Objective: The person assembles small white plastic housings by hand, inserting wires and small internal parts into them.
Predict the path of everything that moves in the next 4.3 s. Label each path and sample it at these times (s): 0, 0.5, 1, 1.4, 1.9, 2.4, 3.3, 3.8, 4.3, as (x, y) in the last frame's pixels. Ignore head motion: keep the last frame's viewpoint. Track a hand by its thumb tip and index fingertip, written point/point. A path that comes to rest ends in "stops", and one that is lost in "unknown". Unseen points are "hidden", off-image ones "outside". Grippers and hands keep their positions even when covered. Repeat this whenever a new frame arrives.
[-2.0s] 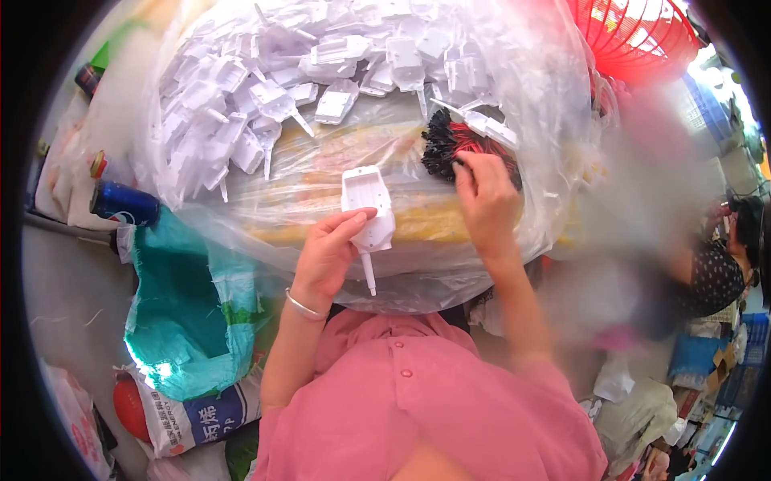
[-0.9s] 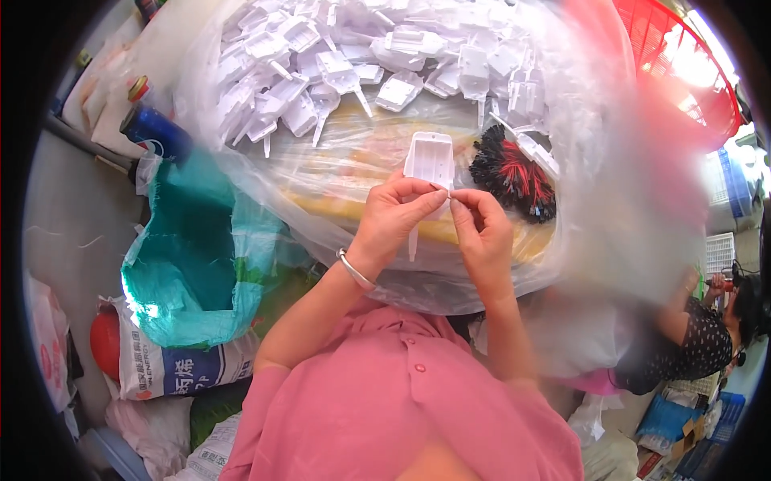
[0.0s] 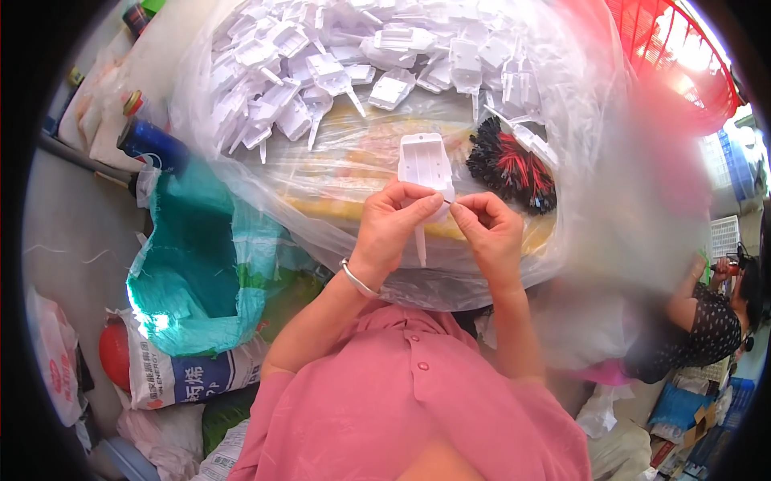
white plastic housing: (425, 168) (424, 174) (428, 176) (432, 177) (435, 180) (437, 181) (472, 201) (438, 222) (434, 251)
thin red wire with black ends: (447, 202) (455, 190) (449, 184) (449, 185) (448, 185) (446, 187) hidden hidden hidden
left hand: (435, 202)/(436, 197) (423, 200)/(403, 151) (427, 207)/(412, 158) (430, 209)/(417, 160) (435, 211)/(421, 163) (433, 212)/(422, 165) (435, 188)/(432, 189) (449, 187)/(447, 186) (438, 225)/(449, 212)
right hand: (455, 209)/(456, 208) (464, 199)/(467, 199) (457, 194)/(461, 194) (457, 194)/(461, 194) (456, 193)/(460, 194) (452, 195)/(458, 196) (493, 200)/(504, 184) (444, 207)/(448, 195) (445, 221)/(448, 212)

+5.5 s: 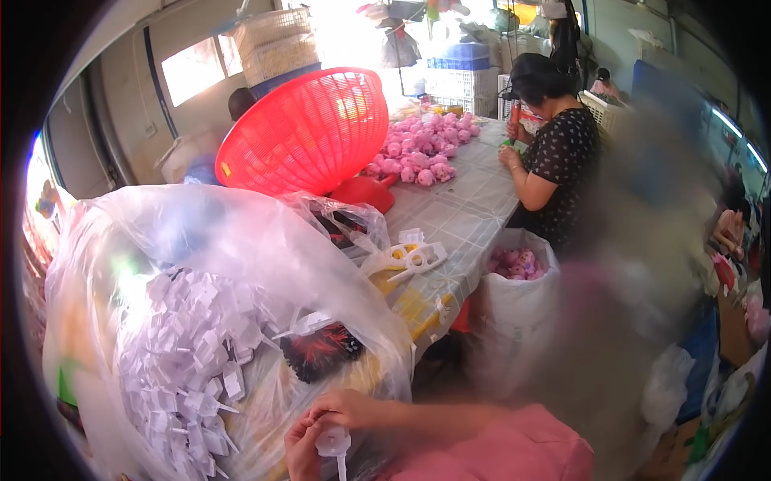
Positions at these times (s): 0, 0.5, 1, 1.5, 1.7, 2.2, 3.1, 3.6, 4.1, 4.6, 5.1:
white plastic housing: (334, 440) (338, 444) (340, 441) (339, 438) (332, 436) (332, 436) (326, 421) (325, 420) (321, 419) (326, 422) (317, 424)
left hand: (319, 424)/(318, 422) (326, 429)/(325, 424) (330, 426)/(329, 424) (331, 422)/(331, 421) (323, 420)/(322, 420) (324, 424)/(321, 423) (314, 408)/(314, 405) (313, 409)/(311, 403) (309, 409)/(308, 406) (317, 408)/(316, 402) (308, 420)/(306, 421)
right hand: (323, 422)/(316, 416) (330, 428)/(325, 423) (324, 428)/(317, 418) (317, 418)/(315, 413) (319, 413)/(317, 410) (323, 412)/(323, 409) (317, 401)/(318, 397) (319, 404)/(319, 400) (315, 407)/(314, 399) (312, 401)/(311, 394) (316, 394)/(301, 385)

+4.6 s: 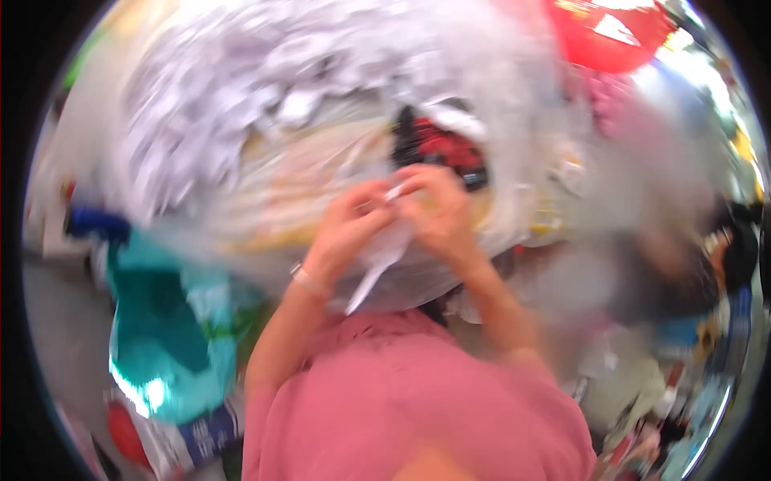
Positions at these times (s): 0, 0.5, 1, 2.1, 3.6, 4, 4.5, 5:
white plastic housing: (388, 234) (367, 226) (368, 231) (382, 243) (380, 246) (370, 225) (364, 224) (363, 219)
left hand: (391, 211)/(393, 202) (361, 214)/(358, 213) (363, 211)/(361, 209) (382, 224)/(386, 217) (380, 228)/(380, 230) (365, 209)/(364, 209) (354, 210)/(357, 206) (357, 205)/(358, 205)
right hand: (400, 202)/(405, 193) (421, 201)/(418, 178) (388, 206)/(388, 199) (392, 217)/(391, 209) (390, 220)/(386, 215) (380, 214)/(382, 204) (374, 217)/(374, 212) (371, 213)/(374, 205)

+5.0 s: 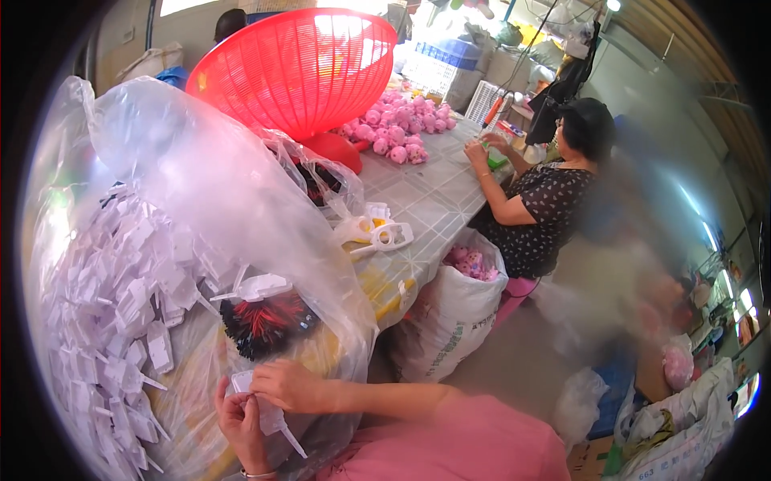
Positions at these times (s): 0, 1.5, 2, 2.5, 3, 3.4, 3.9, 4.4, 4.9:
white plastic housing: (261, 406) (270, 410) (247, 401) (241, 406) (259, 424) (267, 421) (261, 421) hidden hidden
white plastic housing: (159, 346) (159, 346) (159, 346) (159, 346) (159, 346) (159, 346) (159, 346) (162, 352) (202, 411)
thin red wire with black ends: hidden (252, 391) (250, 391) (248, 400) (237, 402) (242, 393) (230, 388) hidden hidden
left hand: (250, 399)/(251, 398) (253, 399)/(253, 390) (244, 396)/(239, 387) (244, 405)/(240, 394) (240, 410)/(241, 400) (245, 409)/(244, 394) (235, 405)/(244, 392) unknown
right hand: (262, 399)/(259, 392) (260, 388)/(255, 384) (252, 383)/(252, 378) (250, 399)/(257, 398) (243, 401)/(230, 392) (233, 376)/(236, 372) (221, 373)/(224, 371) (170, 368)/(156, 344) (206, 382)/(194, 391)

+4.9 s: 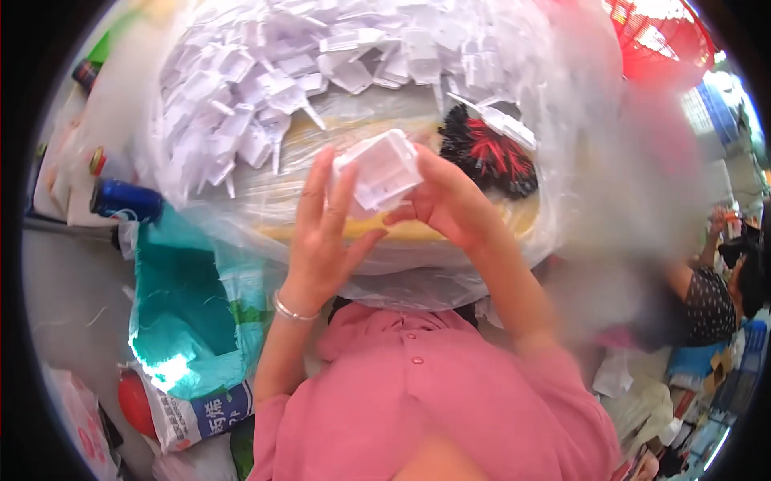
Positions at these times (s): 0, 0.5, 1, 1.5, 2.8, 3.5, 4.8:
white plastic housing: (379, 171) (411, 184) (388, 198) (395, 204) (418, 222) (413, 213) (420, 199)
thin red wire with black ends: hidden hidden hidden (507, 204) (500, 199) (429, 202) (446, 198)
left hand: (369, 224)/(350, 163) (388, 198)/(399, 168) (364, 196)/(376, 184) (382, 204)/(390, 186) (421, 224)/(426, 215) (415, 199)/(420, 197) (410, 213)/(391, 163)
right hand: (423, 150)/(383, 149) (492, 172)/(499, 159) (497, 184)/(504, 170) (517, 187)/(524, 173) (501, 209)/(502, 201) (468, 229)/(463, 219) (455, 204)/(457, 203)

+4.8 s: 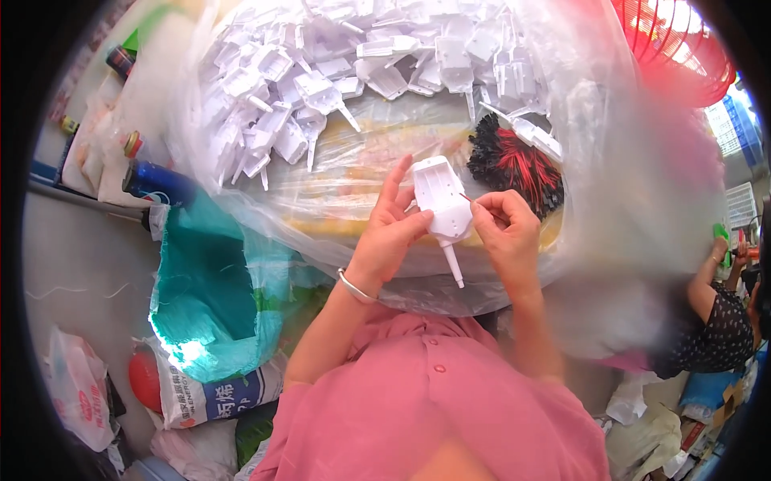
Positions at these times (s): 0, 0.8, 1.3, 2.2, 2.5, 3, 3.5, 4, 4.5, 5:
white plastic housing: (441, 200) (440, 186) (447, 187) (448, 190) (454, 191) (472, 202) (448, 188) (434, 207) (446, 212) (443, 207)
thin red wire with black ends: (467, 200) (461, 190) (465, 192) (461, 190) (465, 188) (452, 184) (438, 182) (438, 189) (439, 196) (436, 184)
left hand: (431, 214)/(415, 164) (435, 218)/(420, 167) (441, 222)/(426, 170) (439, 226)/(429, 175) (444, 227)/(433, 176) (445, 203)/(444, 182) (429, 184)/(428, 182) (431, 181)/(431, 172) (436, 210)/(435, 196) (424, 195)/(434, 182)
right hand: (476, 206)/(478, 206) (468, 198)/(472, 197) (472, 200)/(476, 200) (470, 198)/(475, 199) (471, 197)/(475, 197) (467, 202)/(465, 179) (457, 200)/(463, 172) (434, 194)/(440, 186) (443, 189)/(445, 180) (446, 192)/(447, 187)

